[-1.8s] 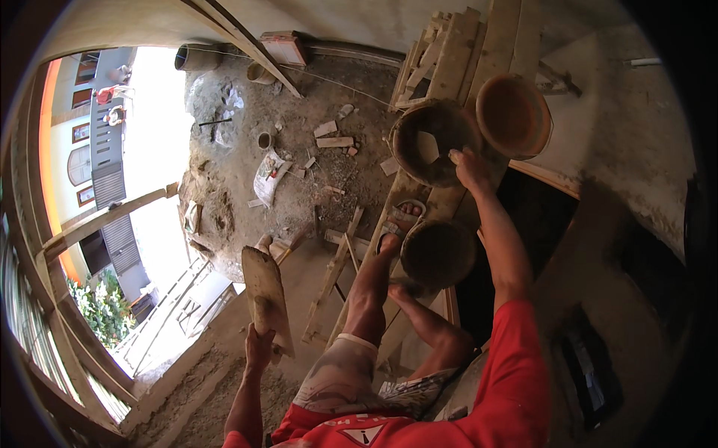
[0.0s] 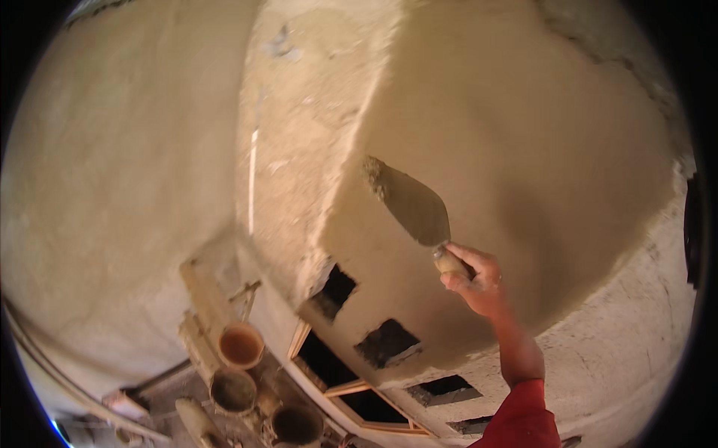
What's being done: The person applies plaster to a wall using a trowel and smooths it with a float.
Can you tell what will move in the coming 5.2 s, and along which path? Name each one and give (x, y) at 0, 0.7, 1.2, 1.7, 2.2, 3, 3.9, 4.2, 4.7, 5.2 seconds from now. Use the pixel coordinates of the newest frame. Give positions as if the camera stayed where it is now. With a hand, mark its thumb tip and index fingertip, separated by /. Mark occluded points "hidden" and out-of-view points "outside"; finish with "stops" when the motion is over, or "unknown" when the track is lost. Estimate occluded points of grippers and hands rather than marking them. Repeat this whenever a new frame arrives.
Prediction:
pointed metal trowel with wooden handle: (424, 218) (585, 77) (590, 90) (608, 115) (601, 116) (515, 57) (602, 111) (603, 141) (619, 247) (664, 328)
long white plastering float: (199, 426) (200, 389) (209, 380) (250, 360) (232, 357) (190, 370) (239, 365) (249, 359) (484, 182) (562, 157)
left hand: (231, 446)/(217, 444) (242, 402)/(225, 393) (247, 402)/(228, 391) (253, 396)/(252, 381) (242, 388)/(217, 379) (211, 402)/(191, 396) (242, 393)/(232, 385) (250, 386)/(240, 380) (489, 191)/(471, 196) (565, 121)/(541, 126)
right hand: (446, 275)/(446, 244) (601, 125)/(585, 118) (614, 133)/(593, 123) (629, 162)/(610, 149) (595, 165)/(579, 144) (494, 72)/(480, 69) (607, 141)/(590, 141) (599, 184)/(584, 177) (608, 301)/(597, 289) (643, 368)/(636, 354)

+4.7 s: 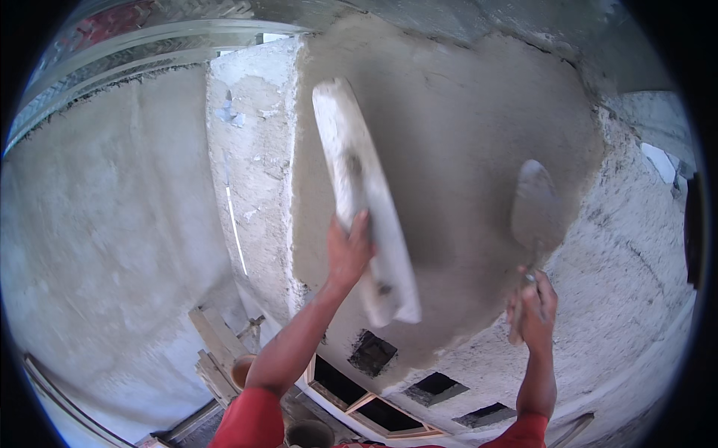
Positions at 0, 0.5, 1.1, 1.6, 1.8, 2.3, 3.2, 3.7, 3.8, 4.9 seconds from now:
pointed metal trowel with wooden handle: (535, 222) (635, 291) (636, 302) (640, 311) (642, 309) (640, 313) (630, 319) (633, 316) (628, 319) (619, 315)
long white plastering float: (366, 204) (451, 151) (460, 101) (490, 100) (510, 112) (533, 165) (432, 138) (501, 163) (509, 175) (453, 226)
left hand: (366, 211)/(361, 217) (440, 118)/(423, 130) (446, 94)/(425, 74) (470, 104)/(463, 93) (500, 120)/(488, 101) (550, 154)/(521, 159) (417, 98)/(403, 110) (503, 146)/(480, 152) (516, 163)/(493, 167) (458, 240)/(438, 232)
right hand: (528, 282)/(520, 270) (610, 343)/(605, 325) (612, 348)/(608, 330) (615, 355)/(611, 339) (616, 355)/(612, 338) (614, 358)/(610, 341) (607, 364)/(601, 348) (609, 362)/(604, 345) (605, 362)/(600, 346) (597, 359)/(590, 344)

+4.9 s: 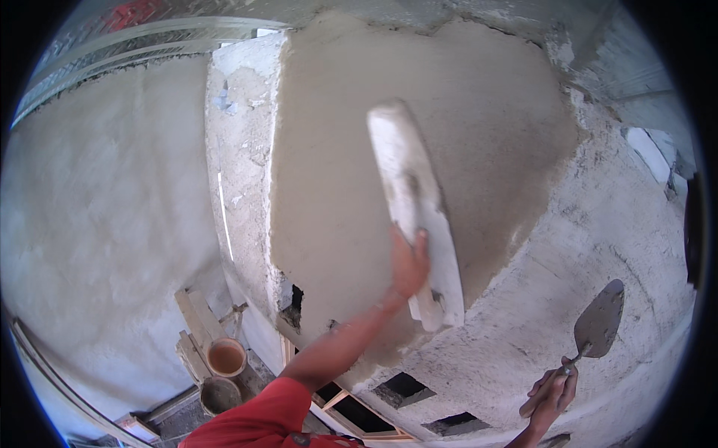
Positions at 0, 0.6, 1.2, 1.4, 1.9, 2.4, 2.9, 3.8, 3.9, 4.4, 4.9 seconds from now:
pointed metal trowel with wooden handle: (597, 329) (596, 330) (594, 337) (589, 331) (585, 333) (543, 317) (545, 333) (525, 331) (527, 337) (490, 319) (479, 320)
long white plastering float: (417, 218) (470, 171) (484, 224) (475, 231) (361, 184) (319, 103) (312, 114) (337, 110) (342, 110) (337, 205) (331, 120)
left hand: (420, 233)/(403, 224) (478, 186)/(453, 163) (483, 264)/(462, 232) (472, 270)/(452, 240) (360, 198)/(341, 186) (317, 100)/(302, 96) (308, 116)/(296, 117) (336, 113)/(322, 110) (344, 115)/(328, 112) (335, 227)/(321, 214) (331, 122)/(315, 118)
right hand: (566, 376)/(563, 359) (569, 376)/(564, 361) (561, 380)/(562, 366) (555, 375)/(556, 361) (549, 377)/(552, 364) (501, 370)/(510, 354) (498, 387)/(510, 371) (486, 382)/(494, 369) (489, 386)/(497, 373) (459, 369)/(465, 356) (453, 369)/(456, 361)

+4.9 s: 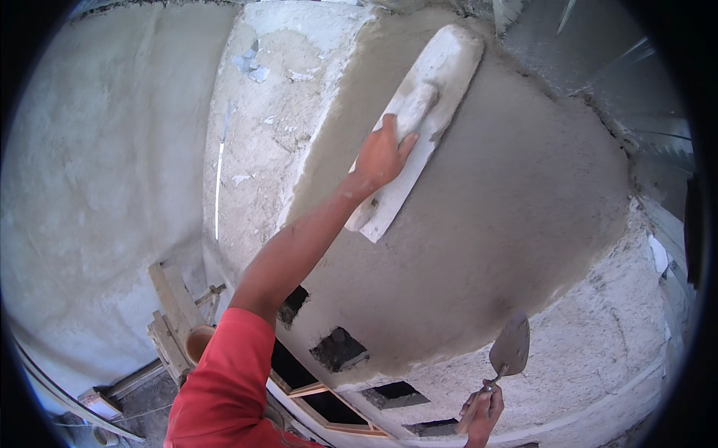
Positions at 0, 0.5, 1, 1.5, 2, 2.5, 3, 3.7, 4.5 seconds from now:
pointed metal trowel with wooden handle: (508, 353) (505, 342) (499, 338) (500, 345) (488, 344) (345, 363) (247, 373) (208, 392) (209, 399)
long white plastering float: (413, 132) (425, 120) (399, 107) (356, 114) (366, 140) (222, 318) (217, 428) (229, 423) (221, 421)
left hand: (414, 136)/(391, 122) (432, 124)/(407, 114) (401, 105)/(379, 95) (356, 110)/(336, 107) (363, 147)/(343, 134) (211, 310)/(213, 318) (192, 427)/(202, 422) (213, 428)/(219, 422) (210, 425)/(217, 420)
right hand: (487, 393)/(483, 384) (486, 379)/(483, 372) (479, 376)/(476, 368) (480, 384)/(477, 375) (471, 381)/(467, 374) (354, 398)/(351, 393) (269, 384)/(265, 375) (215, 378)/(214, 378) (220, 387)/(212, 386)

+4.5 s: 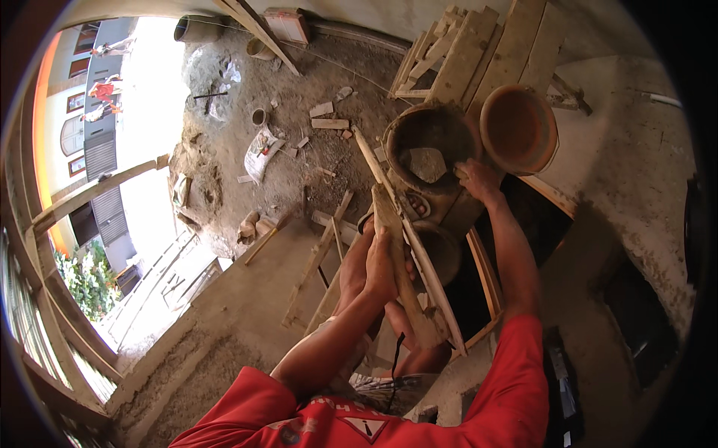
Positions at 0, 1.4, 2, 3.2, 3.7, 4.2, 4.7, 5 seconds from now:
long white plastering float: (406, 252) (489, 237) (544, 285) (591, 303) (599, 260) (577, 236) (562, 236) (602, 247)
left hand: (383, 230)/(403, 239) (462, 200)/(488, 194) (561, 249)/(565, 246) (618, 285)/(598, 256) (628, 237)/(598, 205) (594, 190)/(585, 197) (583, 216)/(565, 211) (625, 200)/(616, 234)

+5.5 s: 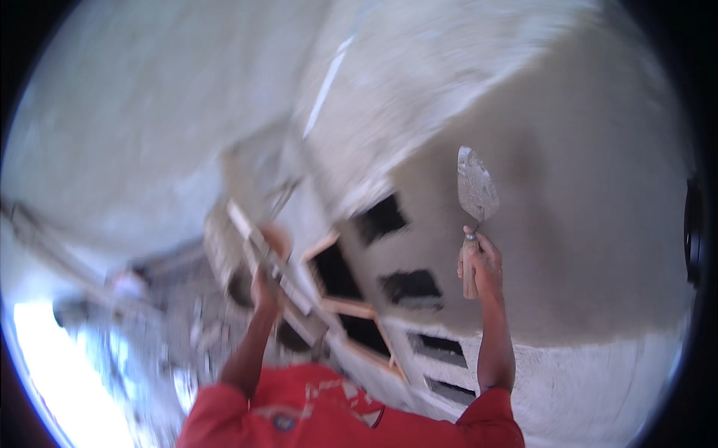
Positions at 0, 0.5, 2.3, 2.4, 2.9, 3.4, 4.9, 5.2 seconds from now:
pointed metal trowel with wooden handle: (478, 195) (300, 300) (249, 298) (255, 290) (413, 199) (622, 147) (660, 107) (667, 144)
long white plastering float: (276, 276) (273, 339) (271, 338) (268, 336) (258, 316) (268, 289) (282, 282) (279, 284)
left hand: (255, 267)/(267, 263) (250, 338)/(262, 335) (256, 339)/(264, 332) (251, 340)/(258, 331) (241, 313)/(256, 308) (250, 282)/(266, 279) (267, 272)/(282, 280) (261, 275)/(274, 282)
right hand: (465, 243)/(459, 228) (325, 307)/(320, 299) (275, 295)/(268, 289) (281, 294)/(275, 286) (417, 245)/(426, 226) (605, 206)/(607, 190) (655, 137)/(643, 126) (661, 176)/(648, 157)

